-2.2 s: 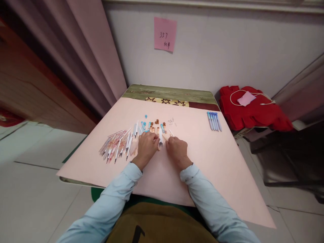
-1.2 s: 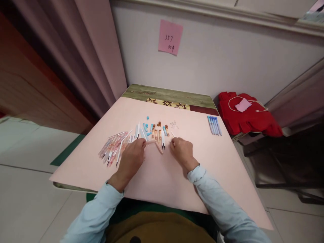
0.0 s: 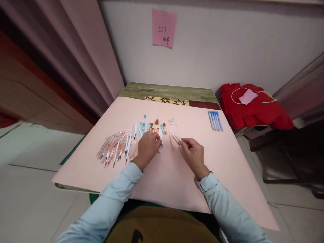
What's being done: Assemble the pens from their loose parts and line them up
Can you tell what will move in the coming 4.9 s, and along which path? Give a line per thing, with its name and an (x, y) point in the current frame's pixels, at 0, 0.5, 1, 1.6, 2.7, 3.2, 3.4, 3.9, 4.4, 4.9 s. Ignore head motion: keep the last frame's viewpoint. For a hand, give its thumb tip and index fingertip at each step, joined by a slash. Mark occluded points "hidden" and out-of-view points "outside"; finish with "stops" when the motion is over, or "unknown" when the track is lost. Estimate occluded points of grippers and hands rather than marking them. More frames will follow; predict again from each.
peach pen barrel: hidden hidden hidden hidden (173, 143) (175, 142) (182, 140) (192, 136) (190, 137) hidden
white pen refill: hidden hidden hidden (162, 128) (164, 130) (170, 131) hidden hidden hidden hidden
left hand: (158, 140)/(158, 142) (165, 141)/(162, 143) (162, 143)/(164, 142) (166, 132)/(163, 136) (168, 135)/(164, 138) (168, 135)/(169, 137) (161, 133)/(167, 136) (161, 130)/(166, 135) (138, 115)/(146, 118) (133, 115)/(143, 119)
right hand: (182, 142)/(181, 141) (181, 143)/(180, 143) (182, 145)/(180, 144) (178, 147)/(176, 143) (175, 147)/(173, 144) (176, 146)/(176, 143) (181, 142)/(181, 140) (195, 138)/(194, 136) (193, 139)/(192, 138) (183, 136)/(182, 137)

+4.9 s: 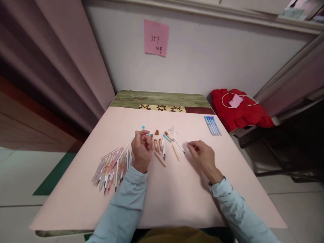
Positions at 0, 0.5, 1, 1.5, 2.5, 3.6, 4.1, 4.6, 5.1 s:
peach pen barrel: hidden hidden hidden hidden (191, 146) (191, 149) (187, 153) stops
orange pen grip section: hidden hidden hidden (165, 145) (159, 137) (156, 137) stops
left hand: (138, 130)/(148, 133) (137, 130)/(148, 133) (142, 130)/(151, 134) (172, 141)/(171, 143) (156, 136)/(158, 133) (152, 135)/(157, 132) stops
right hand: (190, 146)/(189, 147) (171, 141)/(172, 142) (174, 138)/(173, 139) (172, 146)/(173, 149) (193, 151)/(193, 152) (193, 150)/(193, 149) (183, 133)/(181, 134) (180, 128)/(177, 128) (174, 127)/(172, 126)

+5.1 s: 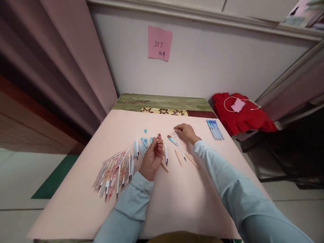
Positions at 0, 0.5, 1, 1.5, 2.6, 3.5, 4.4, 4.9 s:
right hand: (177, 131)/(175, 129) (179, 130)/(178, 131) (170, 143)/(168, 143) (171, 145)/(169, 146) (189, 135)/(188, 135) (182, 137)/(178, 138) (175, 136)/(177, 135) (172, 143)/(172, 145)

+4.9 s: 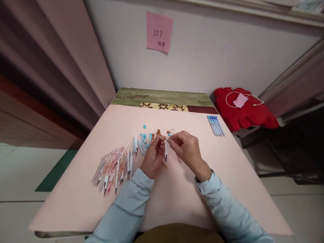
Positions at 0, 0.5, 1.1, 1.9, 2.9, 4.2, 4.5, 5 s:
peach pen barrel: hidden hidden (190, 156) (182, 155) (177, 150) (177, 149) (178, 149) (180, 152)
left hand: (159, 136)/(160, 135) (166, 138)/(166, 140) (160, 137)/(162, 138) (167, 138)/(166, 141) (171, 140)/(170, 143) (170, 140)/(170, 142) (171, 140)/(172, 143) (174, 142)/(172, 142)
right hand: (170, 139)/(171, 141) (170, 143)/(172, 144) (192, 156)/(193, 155) (184, 156)/(182, 152) (181, 154)/(179, 154) (181, 151)/(180, 151) (182, 148)/(179, 159) (181, 153)/(182, 153)

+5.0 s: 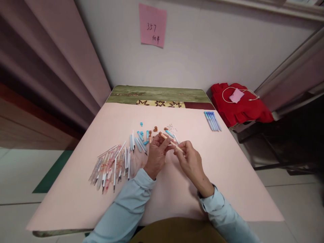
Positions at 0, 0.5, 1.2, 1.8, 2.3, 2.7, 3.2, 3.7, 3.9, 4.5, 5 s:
left hand: (170, 138)/(168, 138) (172, 140)/(170, 140) (171, 140)/(171, 138) (172, 140)/(173, 142) (168, 141)/(173, 142) (169, 139)/(172, 140) (170, 140)/(173, 142) (172, 141)/(175, 143) (172, 141)/(176, 144) (172, 141)/(175, 143) (171, 140)/(174, 142)
right hand: (177, 149)/(178, 149) (178, 146)/(174, 155) (177, 149)/(173, 157) (175, 149)/(173, 155) (176, 148)/(176, 159) (173, 152)/(174, 152) (175, 149)/(175, 159) (175, 152)/(176, 152) (176, 150)/(172, 158) (175, 151)/(176, 152) (174, 150)/(170, 153)

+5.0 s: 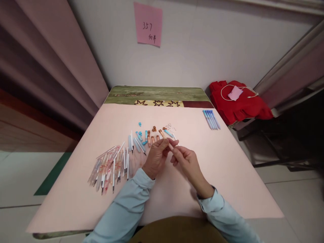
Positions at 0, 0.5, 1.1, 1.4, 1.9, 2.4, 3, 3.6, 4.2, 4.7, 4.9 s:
peach pen barrel: (172, 147) (174, 152) (179, 150) (176, 148) (177, 152) (174, 149) (176, 154) (174, 149) (178, 151) (180, 150) (180, 150)
right hand: (172, 149)/(169, 153) (176, 147)/(170, 158) (177, 150)/(176, 148) (176, 150)/(177, 147) (178, 147)/(176, 157) (176, 148)/(171, 157) (177, 150)/(170, 158) (175, 148)/(173, 161) (174, 152)/(176, 155) (176, 151)/(181, 153) (176, 149)/(181, 155)

